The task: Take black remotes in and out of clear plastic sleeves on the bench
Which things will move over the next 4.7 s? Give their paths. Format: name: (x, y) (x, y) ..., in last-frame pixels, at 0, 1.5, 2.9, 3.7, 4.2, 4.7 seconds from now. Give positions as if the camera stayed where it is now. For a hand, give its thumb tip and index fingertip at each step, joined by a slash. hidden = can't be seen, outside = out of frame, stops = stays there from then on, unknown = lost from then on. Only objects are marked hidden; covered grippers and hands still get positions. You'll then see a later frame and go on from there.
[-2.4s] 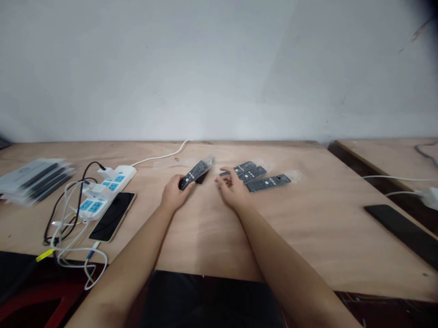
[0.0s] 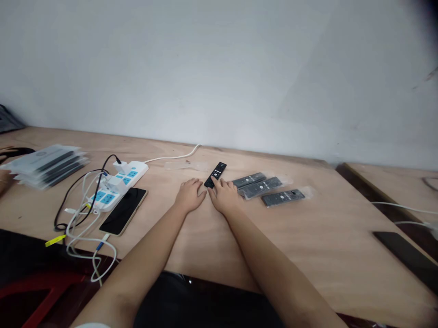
black remote control: (216, 175) (214, 180) (232, 175) (227, 177) (211, 182) (200, 185)
clear plastic sleeve: (183, 166) (183, 166) (188, 176) (192, 179) (180, 186) (178, 187)
left hand: (206, 191)/(204, 184) (203, 187)/(201, 183) (188, 176)/(188, 171) (196, 179)/(197, 175) (205, 187)/(206, 182) (203, 188)/(204, 184)
right hand: (210, 189)/(213, 177) (217, 183)/(216, 174) (231, 177)/(232, 173) (226, 179)/(227, 173) (214, 186)/(217, 172) (218, 182)/(215, 181)

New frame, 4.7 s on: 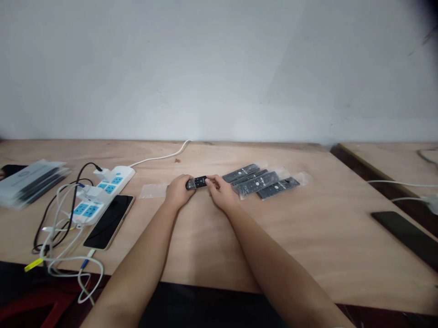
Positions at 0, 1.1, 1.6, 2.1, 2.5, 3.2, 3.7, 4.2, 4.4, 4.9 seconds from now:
black remote control: (258, 184) (258, 184) (258, 184) (258, 184) (258, 184) (251, 188) (269, 183) (275, 183) stops
black remote control: (190, 184) (188, 188) (193, 184) (196, 185) (220, 173) (245, 172) (259, 169) (270, 170) stops
clear plastic sleeve: (167, 190) (177, 190) (189, 186) (193, 185) (223, 173) (248, 172) (262, 169) (273, 170) stops
clear plastic sleeve: (261, 182) (261, 182) (261, 182) (261, 182) (261, 182) (254, 187) (272, 181) (279, 183) stops
black remote in clear sleeve: (241, 173) (241, 173) (241, 173) (241, 173) (241, 173) (239, 179) (250, 177) (259, 175) (263, 174) (263, 174)
left hand: (194, 187)/(195, 183) (205, 189)/(204, 177) (200, 189)/(194, 179) (203, 190)/(198, 182) (202, 189)/(193, 174) (201, 188)/(194, 178) (201, 189)/(195, 181) (198, 187)/(195, 183) (195, 192)/(195, 187) (124, 225)/(116, 215)
right hand: (207, 180)/(206, 178) (204, 185)/(206, 179) (214, 177)/(213, 177) (211, 177)/(213, 175) (244, 162)/(243, 164) (250, 171)/(253, 161) (234, 177)/(234, 170) (242, 179)/(241, 170) (239, 194)/(237, 183) (240, 200)/(238, 192)

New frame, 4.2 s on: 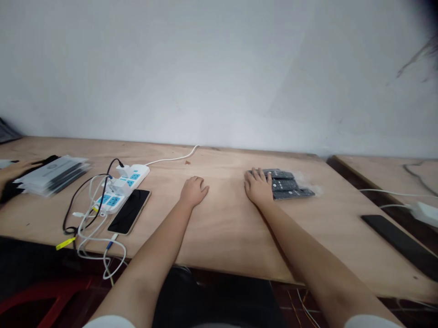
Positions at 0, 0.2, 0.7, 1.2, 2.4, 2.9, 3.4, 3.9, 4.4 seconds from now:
left hand: (208, 186)/(205, 182) (206, 190)/(205, 185) (145, 214)/(136, 206) (144, 206)/(124, 200) (178, 227)/(176, 215) (188, 221)/(185, 209) stops
right hand: (247, 181)/(247, 173) (245, 194)/(243, 184) (246, 199)/(244, 192) stops

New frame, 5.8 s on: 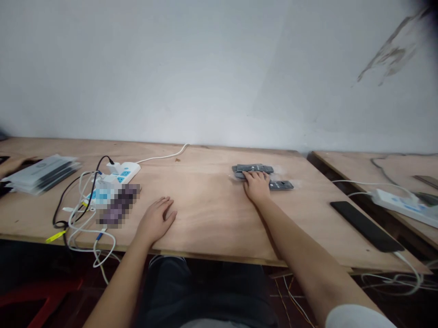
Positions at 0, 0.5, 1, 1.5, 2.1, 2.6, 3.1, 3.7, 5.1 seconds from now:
black remote control: (252, 177) (223, 184) stops
clear plastic sleeve: (255, 177) (226, 184) stops
left hand: (175, 211)/(174, 201) (175, 211)/(174, 201) (179, 205)/(178, 199) (154, 211)/(151, 208) (130, 213)/(117, 204) (122, 221)/(112, 214) (122, 221)/(115, 215) (127, 221)/(121, 212) (127, 215)/(121, 208)
right hand: (245, 180)/(243, 172) (219, 187)/(214, 179) (235, 182)/(234, 175) (240, 182)/(241, 177) stops

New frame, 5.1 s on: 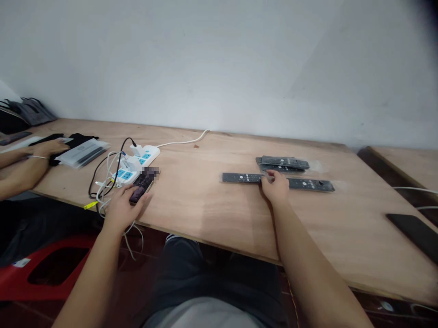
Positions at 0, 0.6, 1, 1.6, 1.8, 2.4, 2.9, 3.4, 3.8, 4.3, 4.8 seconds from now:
black remote control: (244, 179) (244, 179) (244, 179) (238, 179) (234, 177) (232, 177) stops
clear plastic sleeve: (246, 179) (246, 179) (246, 179) (241, 179) (237, 177) (234, 177) (235, 177) (233, 177) (234, 176) (234, 176) (230, 176)
left hand: (147, 196)/(141, 188) (146, 196)/(142, 191) (180, 197)/(179, 188) (226, 183)/(225, 171) (223, 180)/(221, 171) (217, 175)/(213, 170) (213, 173)/(210, 174) (210, 171)/(209, 173) (211, 173)/(209, 175) (212, 173)/(209, 170) (209, 172)/(210, 170)
right hand: (264, 177)/(266, 172) (263, 177)/(265, 172) (263, 177)/(265, 172) (254, 177)/(256, 173) (252, 176)/(254, 172) (254, 177)/(257, 176) (253, 177)/(259, 174) (252, 176)/(259, 183) (253, 175)/(253, 180) (251, 176)/(252, 178) (248, 177)/(246, 176)

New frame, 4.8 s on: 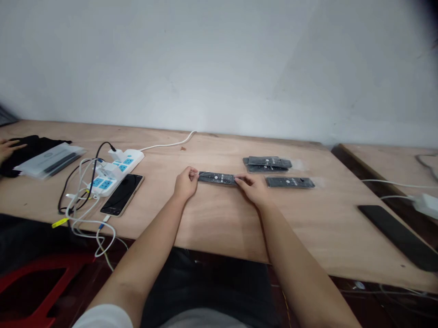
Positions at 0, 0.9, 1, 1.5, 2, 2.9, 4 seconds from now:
black remote control: (218, 179) (224, 176) (224, 176) (224, 176) (224, 176) (229, 173) (227, 174)
clear plastic sleeve: (218, 179) (212, 175) (211, 175) (204, 174) (196, 174) (165, 162) (163, 163)
left hand: (197, 176)/(197, 173) (202, 178)/(202, 169) (202, 180)/(205, 171) (192, 176)/(195, 174) (189, 173)/(190, 173) (158, 174)/(152, 166) (129, 213)/(120, 203)
right hand: (235, 179)/(234, 178) (236, 180)/(239, 173) (235, 181)/(238, 173) (235, 181)/(238, 175) (235, 181)/(239, 175) (240, 179)/(241, 173) (240, 179)/(244, 171)

